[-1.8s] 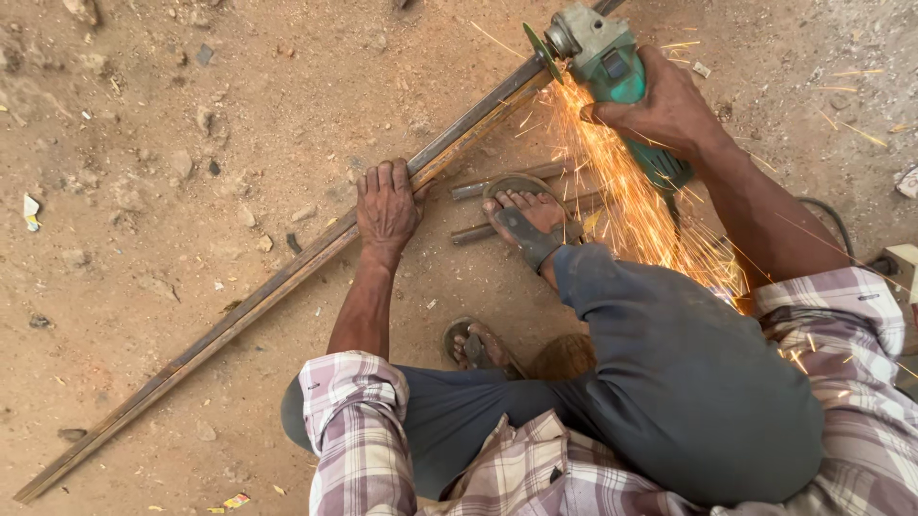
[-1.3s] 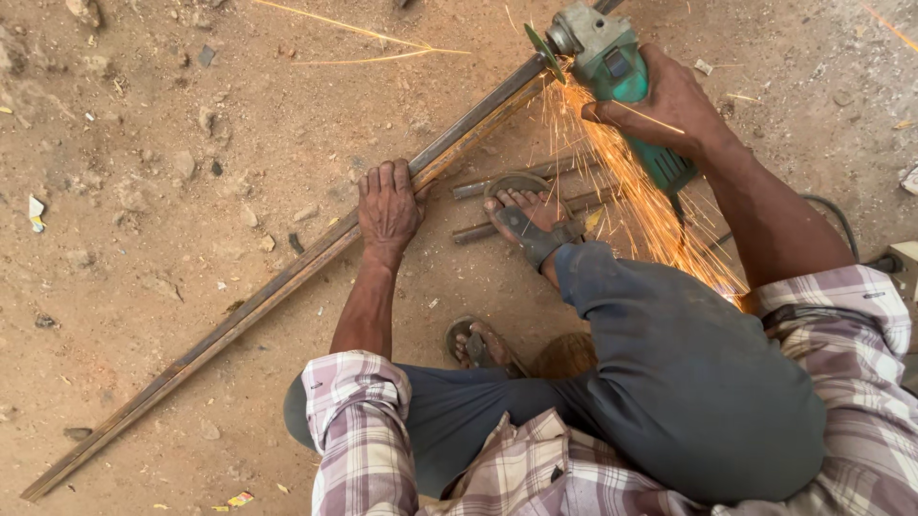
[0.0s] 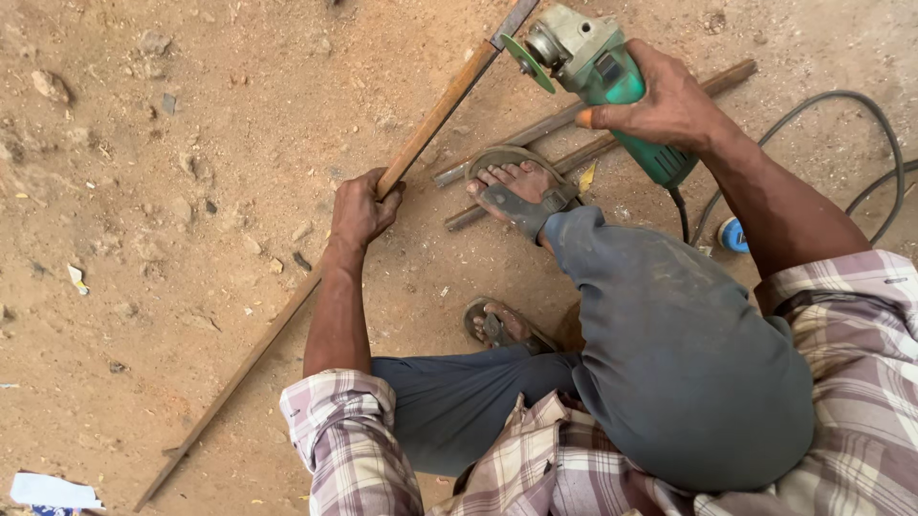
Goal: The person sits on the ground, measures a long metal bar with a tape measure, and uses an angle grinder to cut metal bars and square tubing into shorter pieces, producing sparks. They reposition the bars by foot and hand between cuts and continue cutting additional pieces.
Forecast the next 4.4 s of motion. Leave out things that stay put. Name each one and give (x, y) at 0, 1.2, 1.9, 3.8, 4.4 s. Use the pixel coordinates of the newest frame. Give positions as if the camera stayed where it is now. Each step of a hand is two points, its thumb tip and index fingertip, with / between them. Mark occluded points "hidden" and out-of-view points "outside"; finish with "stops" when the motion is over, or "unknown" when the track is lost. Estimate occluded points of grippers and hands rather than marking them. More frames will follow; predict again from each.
green angle grinder: (614, 89) (571, 92) (580, 84) (784, 133) (901, 134)
pair of long rusty metal bars: (337, 247) (312, 265) (333, 236) hidden (361, 412)
left hand: (400, 188)/(395, 178) (394, 188)/(387, 184) (396, 190)/(382, 178) (329, 17)/(331, 0) (249, 326)/(231, 322)
right hand: (587, 128)/(609, 59) (567, 115)/(591, 58) (559, 117)/(589, 54) (806, 134)/(752, 132) (830, 113)/(767, 125)

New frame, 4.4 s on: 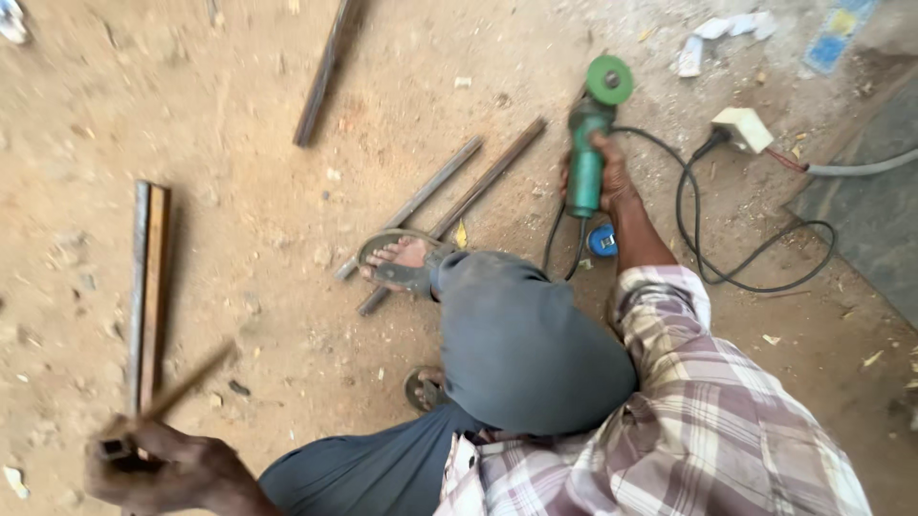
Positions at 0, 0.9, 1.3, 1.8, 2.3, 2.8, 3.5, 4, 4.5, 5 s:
green angle grinder: (591, 136) (609, 172) (539, 150) stops
short square metal tube: (175, 398) (205, 406) (217, 409) (228, 401) (298, 293) (340, 267) (319, 266) (334, 246) (317, 278) (312, 272)
pair of short rusty metal tubes: (438, 205) (438, 205) (438, 205) (448, 187) (402, 195) stops
blue and white tape measure: (604, 241) (604, 241) (604, 241) (604, 241) (604, 241) (628, 238) (416, 199) (435, 207) (361, 213) (363, 214)
left hand: (143, 435)/(129, 439) (242, 349)/(210, 360) (204, 382)/(163, 397) (223, 374)/(172, 390) (301, 330)/(279, 292) (318, 276)/(295, 251) (385, 230)/(388, 210) (291, 231)/(282, 250) (299, 270)/(266, 262) (300, 266)/(264, 266)
right hand: (587, 135)/(561, 155) (550, 215)/(615, 184) (495, 225)/(467, 196) (454, 200)/(437, 182) unknown

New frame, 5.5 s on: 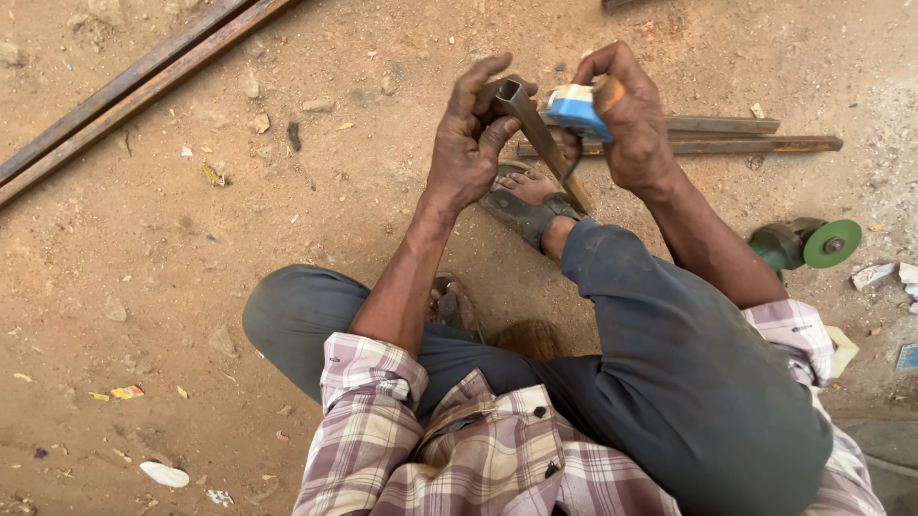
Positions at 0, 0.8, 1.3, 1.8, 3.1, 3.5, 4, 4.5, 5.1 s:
short square metal tube: (545, 146) (498, 125) (483, 100) (473, 102) (481, 128) (473, 152) (480, 154) (480, 155) (487, 163)
blue and white tape measure: (579, 112) (623, 167) (644, 109) (633, 128) (645, 127) (641, 157) (644, 161) (644, 162) (636, 157)
left hand: (523, 125)/(509, 63) (403, 85)/(396, 72) (337, 98)/(336, 88) (343, 96)/(344, 86) (519, 113)/(508, 120) (520, 134)/(500, 148) (522, 146)/(511, 154) (524, 142)/(509, 156) (531, 146)/(532, 160)
right hand: (605, 90)/(578, 86) (599, 170)/(598, 159) (617, 111)/(610, 99) (584, 104)/(590, 95) (610, 106)/(606, 104) (603, 129)/(601, 124) (605, 132)/(602, 124) (604, 133)/(601, 125) (612, 147)/(605, 131)

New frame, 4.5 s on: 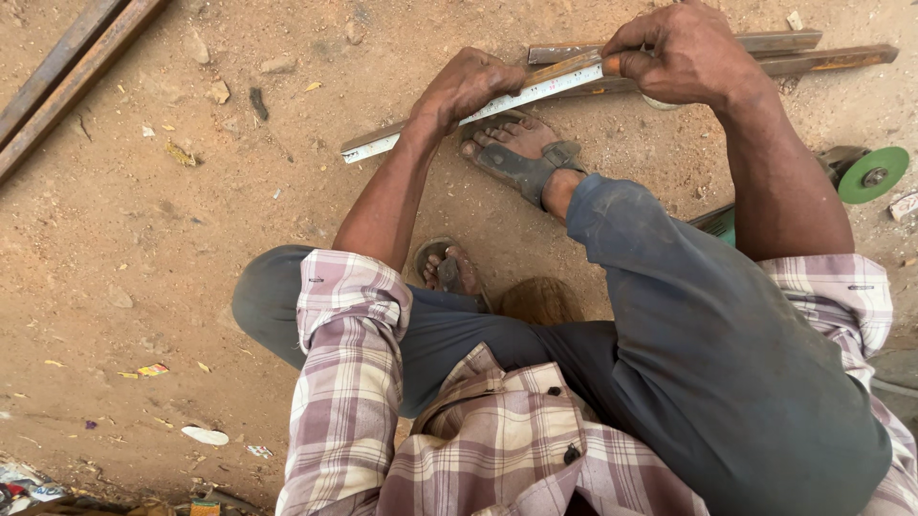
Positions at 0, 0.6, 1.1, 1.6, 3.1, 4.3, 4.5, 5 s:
short square metal tube: (473, 103) (479, 112) (481, 109) (480, 108) (348, 62) (525, 3) (534, 12) (543, 11)
pair of short rusty metal tubes: (703, 60) (703, 60) (703, 60) (703, 60) (703, 60) (586, 33) (588, 38) (609, 51)
blue and white tape measure: (660, 92) (653, 85) (666, 101) (667, 101) (662, 170) stops
left hand: (523, 81)/(507, 99) (531, 85)/(533, 101) (535, 85)/(531, 99) (533, 82)/(521, 99) (349, 32)/(338, 43) outside outside outside
right hand: (615, 62)/(611, 52) (624, 78)/(615, 60) (627, 73)/(620, 60) (621, 73)/(622, 61) (639, 113)/(701, 57) (554, 33)/outside (553, 55)/(594, 20) (705, 163)/(762, 159)

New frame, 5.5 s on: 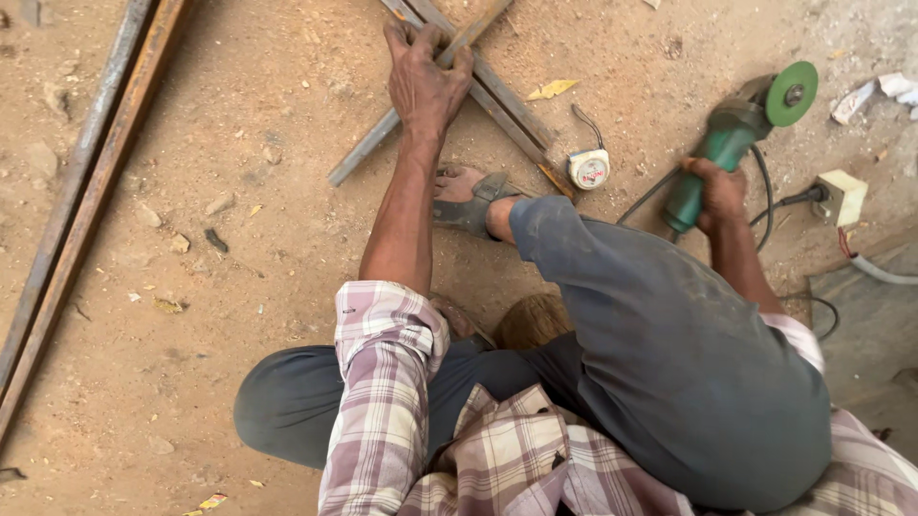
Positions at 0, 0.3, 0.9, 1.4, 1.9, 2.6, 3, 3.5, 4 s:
green angle grinder: (732, 140) (703, 156) (603, 146) (601, 139) (568, 85) (558, 75) (560, 70) (545, 67) (540, 67)
right hand: (686, 157)/(704, 147) (656, 187)/(670, 158) (616, 163)/(588, 146) (662, 121)/(594, 135) (564, 113)/(573, 64) (554, 104)/(563, 51) (553, 105)/(563, 47) (543, 98)/(552, 41) (540, 94)/(548, 41)

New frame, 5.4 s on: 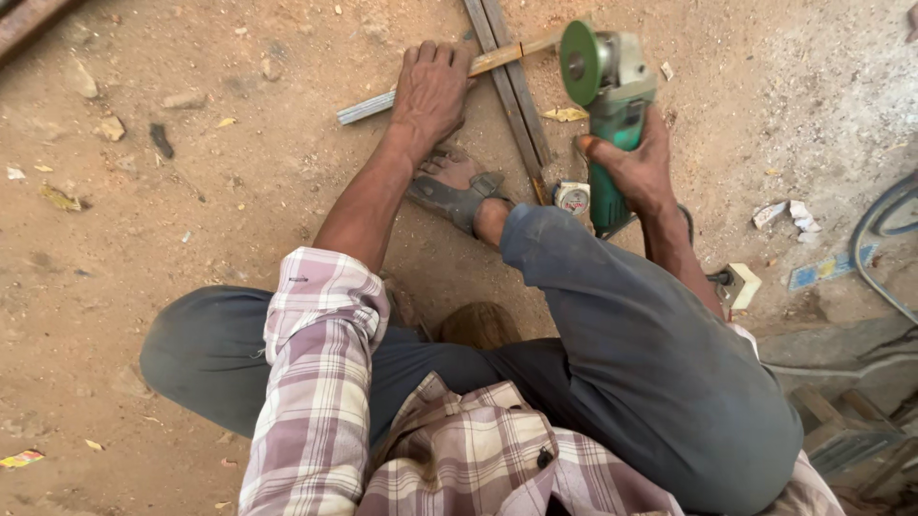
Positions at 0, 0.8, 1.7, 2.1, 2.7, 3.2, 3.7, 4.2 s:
green angle grinder: (617, 122) (584, 115) (583, 100) (600, 115) (593, 114) (593, 101) (587, 104) (662, 113)
short square metal tube: (462, 72) (470, 68) (467, 66) (475, 69) (477, 71) (475, 70) (442, 88) (457, 93)
left hand: (467, 79)/(464, 53) (457, 70)/(469, 51) (462, 81)/(471, 52) (474, 82)/(471, 52) (459, 86)/(475, 51) (458, 91)/(473, 54) (458, 90)/(473, 52) (488, 94)/(498, 79)
right hand: (586, 141)/(613, 100) (557, 143)/(585, 102) (551, 122)/(579, 89) (568, 136)/(594, 96) (563, 140)/(592, 99) (562, 129)/(589, 85) (559, 128)/(590, 88) (635, 122)/(663, 85)

